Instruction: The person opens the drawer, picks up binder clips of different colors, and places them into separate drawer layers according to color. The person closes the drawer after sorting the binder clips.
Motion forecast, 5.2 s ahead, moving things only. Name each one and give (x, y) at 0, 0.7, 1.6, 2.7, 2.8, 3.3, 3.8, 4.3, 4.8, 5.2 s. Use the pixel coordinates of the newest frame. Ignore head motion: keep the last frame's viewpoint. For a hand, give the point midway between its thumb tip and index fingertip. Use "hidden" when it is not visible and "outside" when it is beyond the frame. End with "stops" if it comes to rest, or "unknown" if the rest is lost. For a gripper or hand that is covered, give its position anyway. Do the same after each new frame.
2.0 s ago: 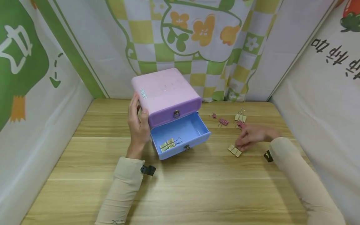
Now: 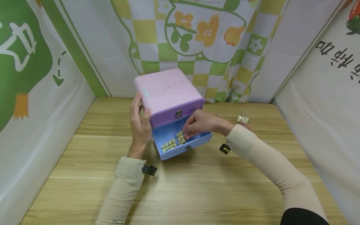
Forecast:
yellow binder clip: (242, 119) (242, 119) (242, 119) (242, 120) (242, 120) (235, 127) (233, 126) (227, 117) (213, 116) (197, 126)
small pink binder clip: (242, 126) (242, 126) (242, 126) (242, 126) (242, 126) (230, 133) (224, 134) stops
right hand: (180, 131) (181, 131) (227, 108) (237, 115) (236, 116) (233, 123) (232, 123) (228, 115) (213, 113) (197, 120)

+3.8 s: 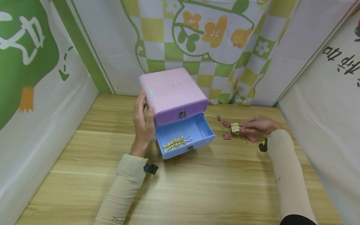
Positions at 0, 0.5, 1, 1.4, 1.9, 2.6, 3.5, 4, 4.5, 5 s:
yellow binder clip: (236, 128) (230, 119) (217, 118) (201, 126) (189, 135) stops
right hand: (235, 125) (231, 117) (217, 115) (201, 120) (189, 129) (190, 130) (198, 144) (187, 154) (185, 153) (183, 151)

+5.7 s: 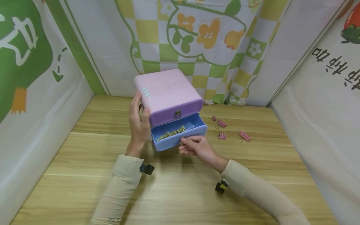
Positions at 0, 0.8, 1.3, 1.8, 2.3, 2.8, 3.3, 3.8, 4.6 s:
blue plastic drawer: (179, 133) (176, 128) (175, 127) stops
left hand: (140, 102) (140, 102) (140, 101) (140, 101) (140, 101) (141, 110) (150, 117) stops
right hand: (176, 141) (171, 130) (170, 129) (170, 128) (171, 130) (178, 135) (173, 136) stops

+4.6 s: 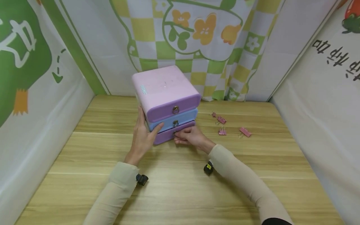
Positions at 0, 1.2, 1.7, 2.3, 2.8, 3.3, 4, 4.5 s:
purple plastic drawer: (174, 134) (178, 141) (179, 143) stops
small pink binder clip: (222, 132) (222, 132) (222, 132) (222, 132) (222, 132) (222, 132) (220, 134) (214, 125)
left hand: (147, 114) (147, 114) (148, 113) (139, 111) (139, 92) (142, 97) stops
right hand: (171, 135) (179, 150) (181, 155) (191, 156) (213, 133) (216, 126) (215, 131) (210, 123)

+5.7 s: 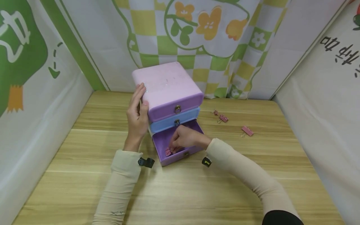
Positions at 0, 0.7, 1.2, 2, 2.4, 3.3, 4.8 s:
small pink binder clip: (215, 112) (215, 112) hidden hidden (213, 122) (196, 126) (174, 151)
right hand: (166, 146) (179, 134) (206, 112) (209, 115) (208, 122) (190, 125) (175, 140)

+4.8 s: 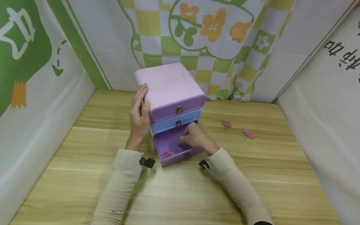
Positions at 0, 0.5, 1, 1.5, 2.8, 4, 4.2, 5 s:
larger pink binder clip: (226, 124) (226, 124) (226, 124) (223, 124) (202, 128) (184, 146) stops
right hand: (176, 141) (207, 121) (222, 124) (219, 124) (204, 125) (184, 139) (188, 134) (240, 122)

